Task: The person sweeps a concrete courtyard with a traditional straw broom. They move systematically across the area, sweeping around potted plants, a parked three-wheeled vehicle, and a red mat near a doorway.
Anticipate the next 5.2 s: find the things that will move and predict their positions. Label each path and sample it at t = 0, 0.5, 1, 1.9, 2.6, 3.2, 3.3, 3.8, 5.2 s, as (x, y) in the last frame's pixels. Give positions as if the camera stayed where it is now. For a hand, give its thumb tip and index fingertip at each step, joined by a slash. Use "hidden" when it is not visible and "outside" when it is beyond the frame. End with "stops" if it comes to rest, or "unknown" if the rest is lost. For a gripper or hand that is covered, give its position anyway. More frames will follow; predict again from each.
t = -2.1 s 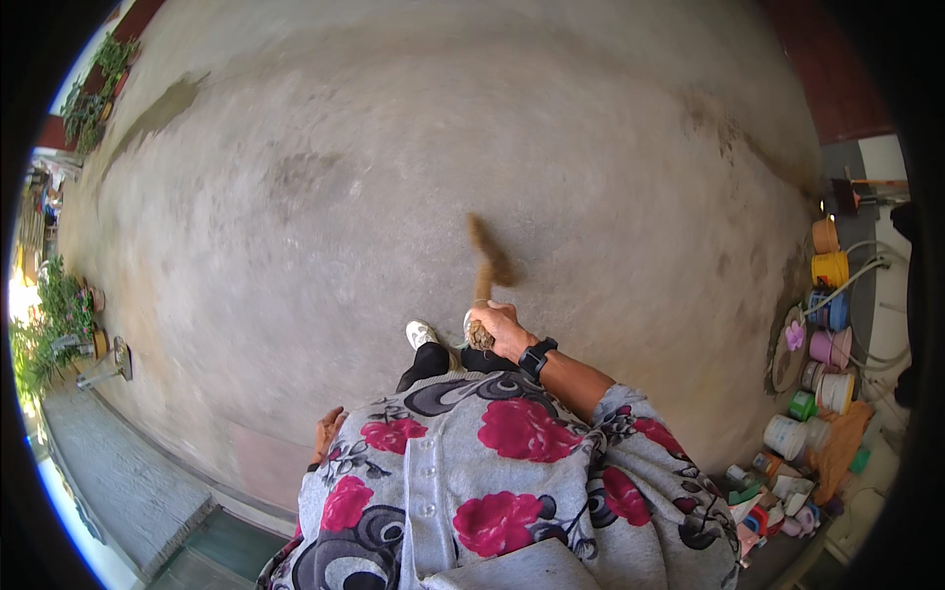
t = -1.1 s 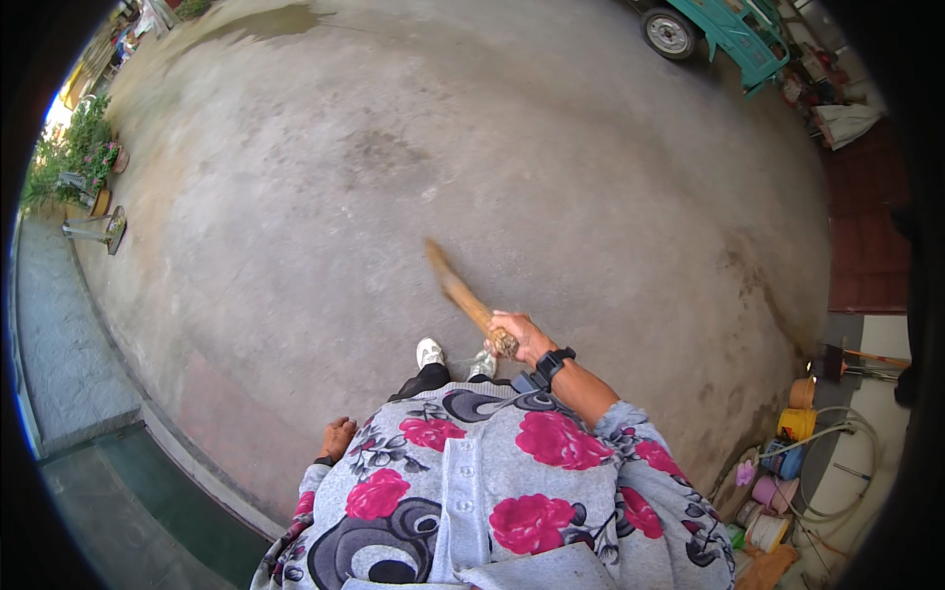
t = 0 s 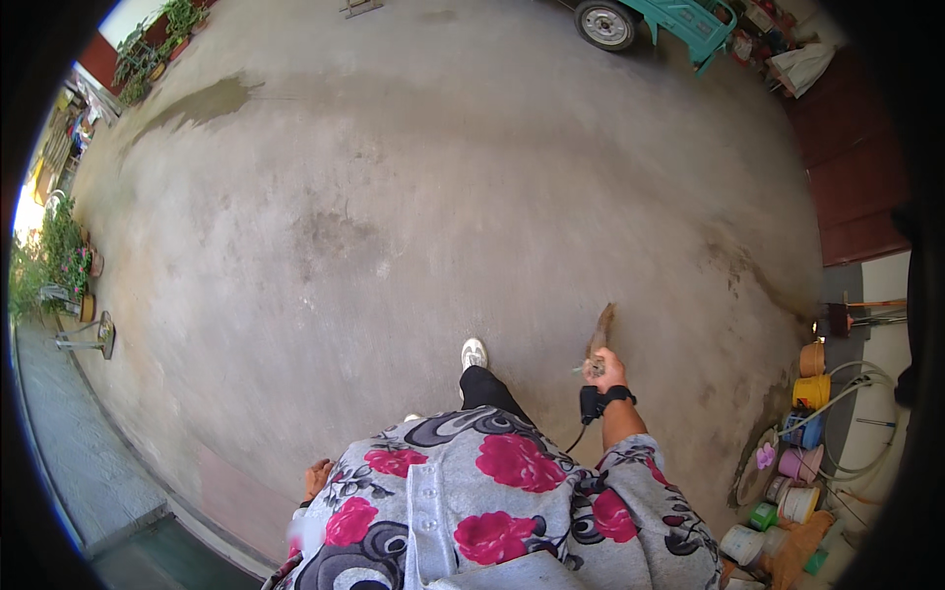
straw broom: (600, 338) (451, 281) (552, 238) (465, 210) (462, 164) (491, 122) (528, 113) (562, 117) (376, 153)
left hand: (331, 461)/(329, 459) (352, 422)/(342, 416) (361, 429)/(353, 427) (352, 352)/(348, 352) (336, 350)/(332, 355) (348, 320)/(346, 324) (351, 333)/(351, 337) (334, 372)/(331, 377) (384, 331)/(381, 343)
right hand: (599, 349)/(601, 354) (485, 305)/(479, 304) (568, 276)/(565, 272) (528, 235)/(529, 231) (450, 187)/(457, 186) (525, 139)/(520, 141) (546, 134)/(545, 136) (555, 133)/(562, 134) (411, 137)/(412, 144)

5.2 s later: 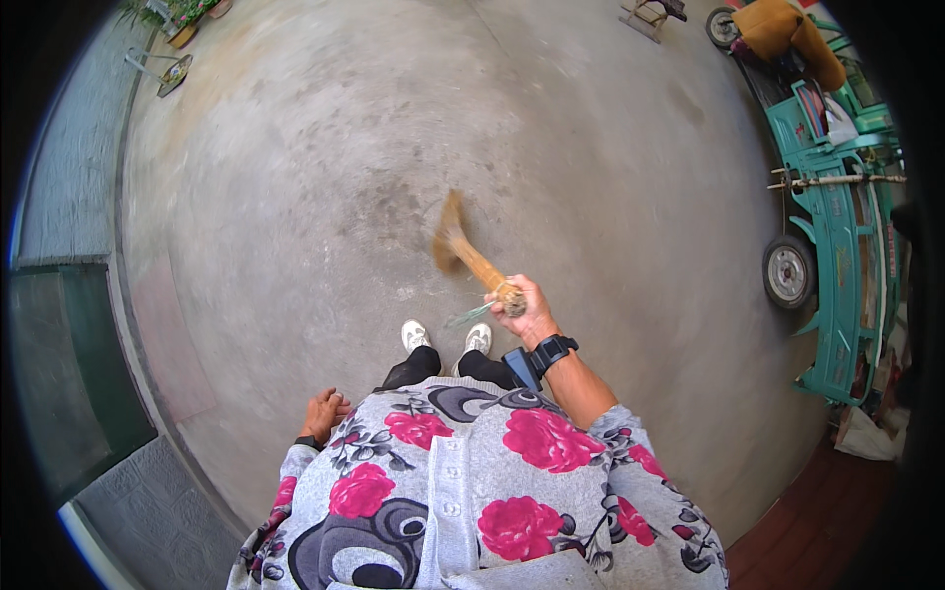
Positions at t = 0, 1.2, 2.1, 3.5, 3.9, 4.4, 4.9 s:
straw broom: (468, 254) (457, 169) (465, 176) (347, 168) (349, 319) (322, 229) (317, 371)
left hand: (338, 395)/(334, 387) (335, 395)/(333, 393) (401, 408)/(395, 407) (423, 428)/(422, 427) (416, 420)/(416, 419) (408, 424)/(406, 420) (345, 339)/(356, 329)
right hand: (509, 277)/(504, 281) (442, 182)/(444, 186) (474, 178)/(477, 182) (413, 176)/(398, 166) (402, 277)/(394, 278) (356, 212)/(356, 216) (347, 330)/(353, 329)

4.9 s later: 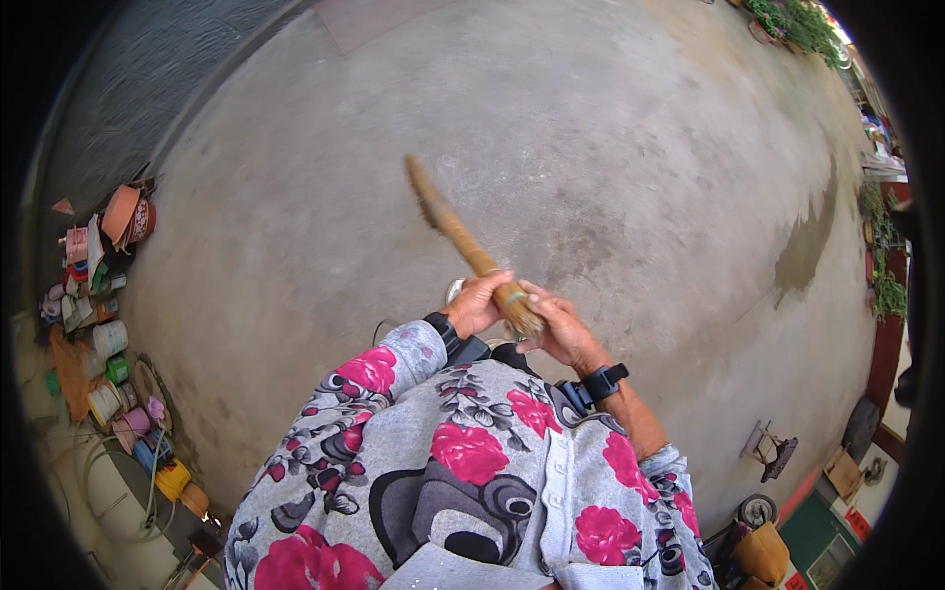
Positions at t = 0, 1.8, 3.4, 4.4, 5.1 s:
straw broom: (462, 240) (454, 155) (365, 71) (423, 56) (554, 96)
left hand: (501, 268)/(508, 273) (457, 188)/(462, 191) (398, 107)/(391, 100) (414, 104)/(416, 98) (516, 111)/(525, 129)
right hand: (535, 298)/(519, 285) (629, 312)/(629, 306) (646, 282)/(646, 272) (612, 308)/(618, 302) (626, 230)/(621, 224)

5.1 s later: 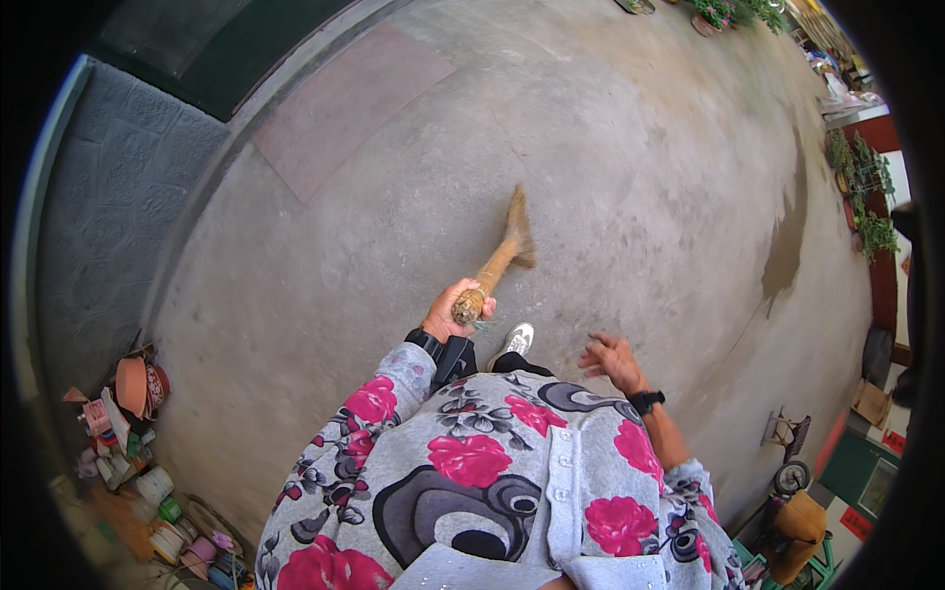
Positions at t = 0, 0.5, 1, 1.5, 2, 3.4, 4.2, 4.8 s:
straw broom: (502, 255) (515, 261) (583, 264) (612, 299) (656, 288) (700, 303) (721, 298) (734, 370)
left hand: (476, 283)/(487, 291) (470, 317)/(470, 307) (361, 419)/(354, 417) (398, 385)/(390, 375) (389, 346)/(385, 339) (504, 199)/(495, 199) (582, 170)/(571, 170) (585, 173)/(575, 175)
right hand: (589, 347)/(587, 338) (522, 310)/(520, 312) (617, 282)/(604, 286) (639, 355)/(634, 339) (660, 331)/(655, 323) (700, 357)/(692, 350) (718, 274)/(716, 275) (730, 381)/(724, 382)

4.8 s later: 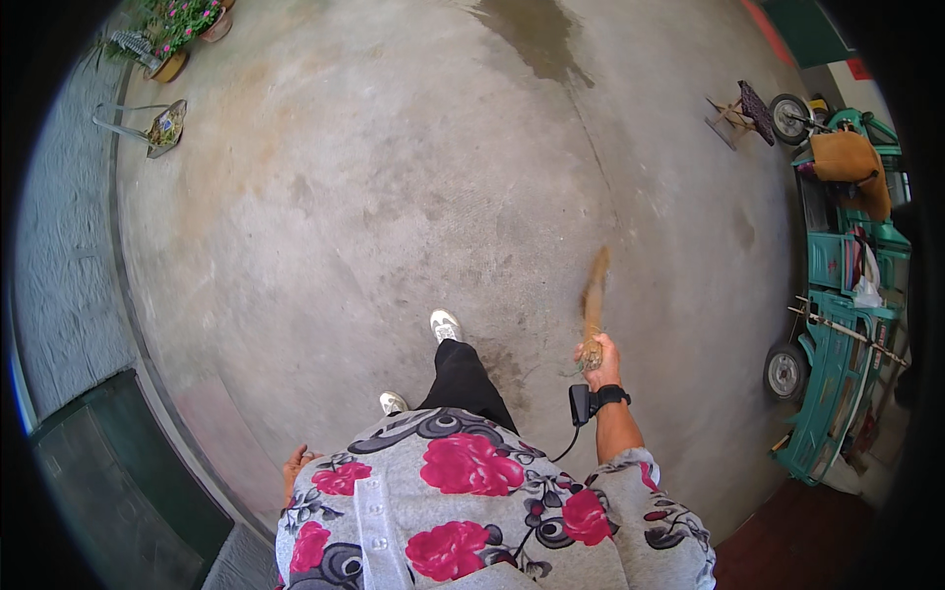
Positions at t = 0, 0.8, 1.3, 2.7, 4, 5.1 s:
straw broom: (594, 305) (449, 186) (466, 265) (332, 267) (275, 442) (251, 425)
left hand: (308, 451)/(309, 444) (327, 465)/(323, 456) (366, 465)/(365, 458) (397, 492)/(396, 487) (294, 430)/(306, 415) (282, 457)/(282, 436)
right hand: (597, 332)/(594, 334) (457, 211)/(455, 213) (471, 256)/(466, 260) (367, 275)/(366, 265) (290, 430)/(295, 417) (360, 361)/(369, 338)

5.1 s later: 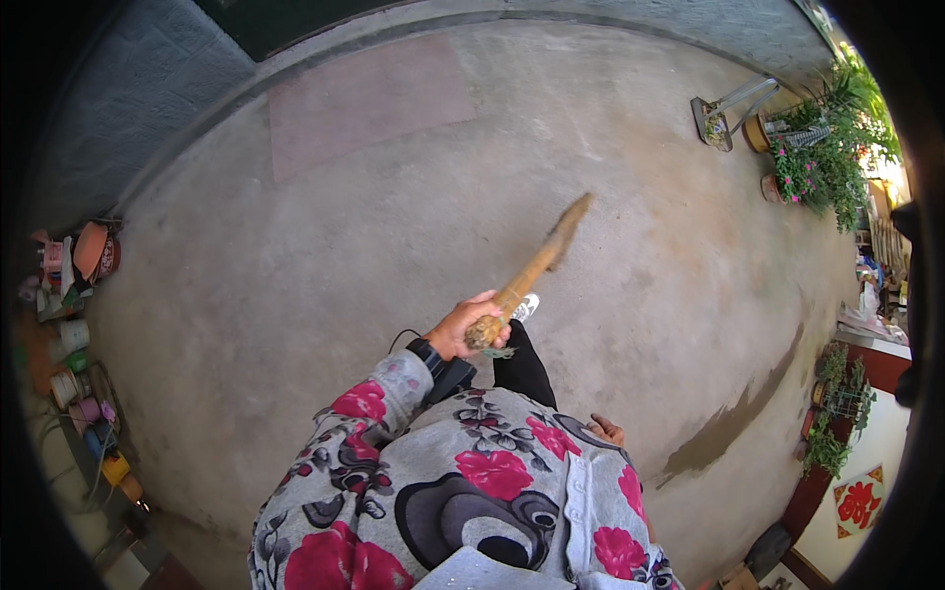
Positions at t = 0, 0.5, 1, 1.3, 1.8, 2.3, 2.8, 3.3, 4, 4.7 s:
straw broom: (534, 267) (476, 239) (582, 196) (466, 141) (551, 130) (565, 98) (460, 98) (584, 101) (581, 118) (576, 87)
left hand: (496, 310)/(501, 294) (504, 264)/(495, 263) (545, 218)/(544, 217) (484, 172)/(477, 172) (564, 154)/(557, 155) (534, 106)/(533, 115) (493, 119)/(488, 120) (544, 94)/(547, 108) (594, 139)/(585, 140) (571, 105)/(564, 106)
right hand: (592, 426)/(592, 417) (628, 345)/(624, 341) (645, 318)/(639, 316) (653, 324)/(648, 324) (645, 323)/(642, 325) (658, 261)/(652, 271) (671, 227)/(666, 236) (668, 231)/(661, 240) (677, 255)/(669, 264) (679, 254)/(670, 263)

